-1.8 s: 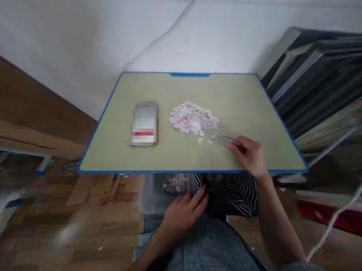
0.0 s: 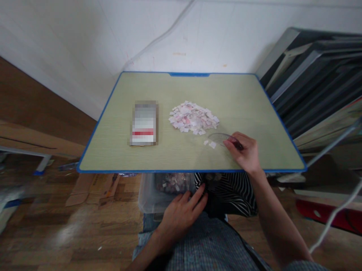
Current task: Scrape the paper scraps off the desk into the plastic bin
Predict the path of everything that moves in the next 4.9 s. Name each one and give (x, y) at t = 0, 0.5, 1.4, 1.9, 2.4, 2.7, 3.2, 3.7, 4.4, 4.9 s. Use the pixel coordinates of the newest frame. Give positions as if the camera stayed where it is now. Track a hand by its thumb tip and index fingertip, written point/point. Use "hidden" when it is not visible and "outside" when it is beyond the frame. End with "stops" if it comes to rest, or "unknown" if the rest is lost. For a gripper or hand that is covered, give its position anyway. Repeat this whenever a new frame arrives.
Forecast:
clear plastic protractor: (221, 139) (230, 139) (228, 166) (229, 170) (229, 143) (223, 136) (219, 136) (225, 135) (217, 143) (221, 140)
small bunch of white paper scraps: (211, 144) (217, 149) (221, 167) (222, 173) hidden hidden hidden hidden hidden hidden
right hand: (225, 141)/(231, 149) (234, 142)/(237, 146) (235, 167)/(233, 169) (235, 172)/(235, 175) (231, 145)/(236, 154) (223, 138)/(228, 147) (225, 138)/(230, 146) (226, 136)/(233, 146) (222, 144)/(228, 152) (223, 142)/(230, 151)

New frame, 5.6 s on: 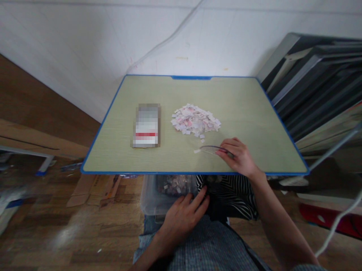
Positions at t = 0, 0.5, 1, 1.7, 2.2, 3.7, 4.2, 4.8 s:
clear plastic protractor: (213, 150) (226, 144) (215, 139) (228, 143) (231, 163) (226, 158) (233, 151) (226, 158)
small bunch of white paper scraps: (197, 151) (213, 145) (211, 144) (214, 147) (222, 164) (219, 153) (221, 155) (219, 152)
right hand: (216, 152)/(221, 158) (229, 146)/(235, 155) (221, 143)/(223, 149) (232, 146)/(237, 154) (239, 164)/(236, 165) (233, 163)/(236, 168) (235, 152)/(239, 159) (235, 163)/(231, 164)

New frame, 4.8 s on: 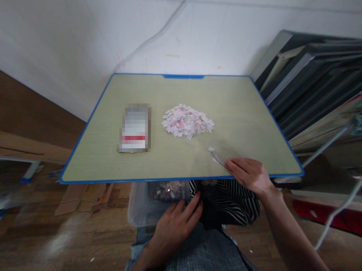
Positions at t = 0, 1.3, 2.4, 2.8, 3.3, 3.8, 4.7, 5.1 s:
clear plastic protractor: (221, 161) (226, 147) (234, 143) (223, 167) (222, 176) (220, 173) (220, 137) (191, 152)
small bunch of white paper scraps: (213, 154) (216, 159) (216, 159) (213, 169) (213, 178) (208, 178) hidden hidden
right hand: (229, 166)/(226, 167) (233, 158)/(230, 157) (240, 146)/(237, 146) (232, 169)/(227, 169) (233, 178)/(228, 177) (230, 175)/(226, 175) (220, 141)/(222, 148) (195, 155)/(194, 157)

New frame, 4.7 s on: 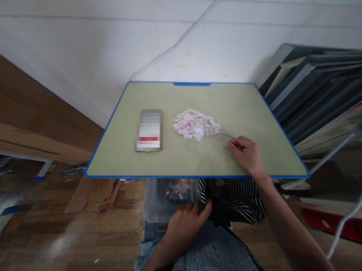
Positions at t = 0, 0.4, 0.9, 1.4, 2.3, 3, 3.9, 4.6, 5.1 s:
clear plastic protractor: (227, 139) (200, 153) (213, 140) (227, 136) (227, 141) (230, 139) (223, 145) (224, 146) (219, 147)
right hand: (227, 143)/(229, 149) (205, 155)/(203, 157) (217, 142)/(218, 147) (229, 139)/(230, 145) (230, 143)/(235, 152) (234, 141)/(239, 150) (228, 147)/(231, 154) (229, 147)/(234, 156) (225, 149)/(228, 156)

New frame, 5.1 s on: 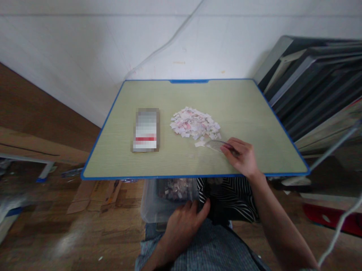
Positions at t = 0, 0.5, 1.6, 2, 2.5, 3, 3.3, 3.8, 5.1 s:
clear plastic protractor: (217, 145) (216, 148) (213, 149) (220, 146) (213, 148) (212, 152) (208, 150) (214, 144) (225, 140)
right hand: (222, 148)/(226, 155) (222, 150)/(228, 158) (218, 153)/(217, 155) (226, 150)/(229, 156) (217, 150)/(218, 153) (217, 153)/(221, 158) (213, 152)/(214, 153) (219, 147)/(220, 151) (230, 144)/(232, 151)

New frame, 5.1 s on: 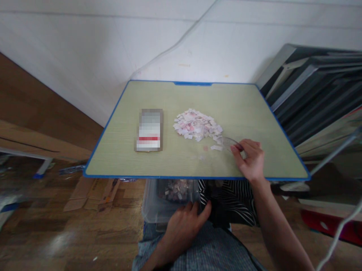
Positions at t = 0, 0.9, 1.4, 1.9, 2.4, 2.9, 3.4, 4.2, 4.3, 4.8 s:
right hand: (233, 147)/(235, 154) (236, 144)/(238, 149) (238, 143)/(240, 149) (236, 144)/(237, 150) (235, 143)/(235, 147) (236, 143)/(236, 147) (234, 144)/(234, 147) (231, 145)/(231, 147) (229, 146)/(228, 148) (228, 149)/(229, 152)

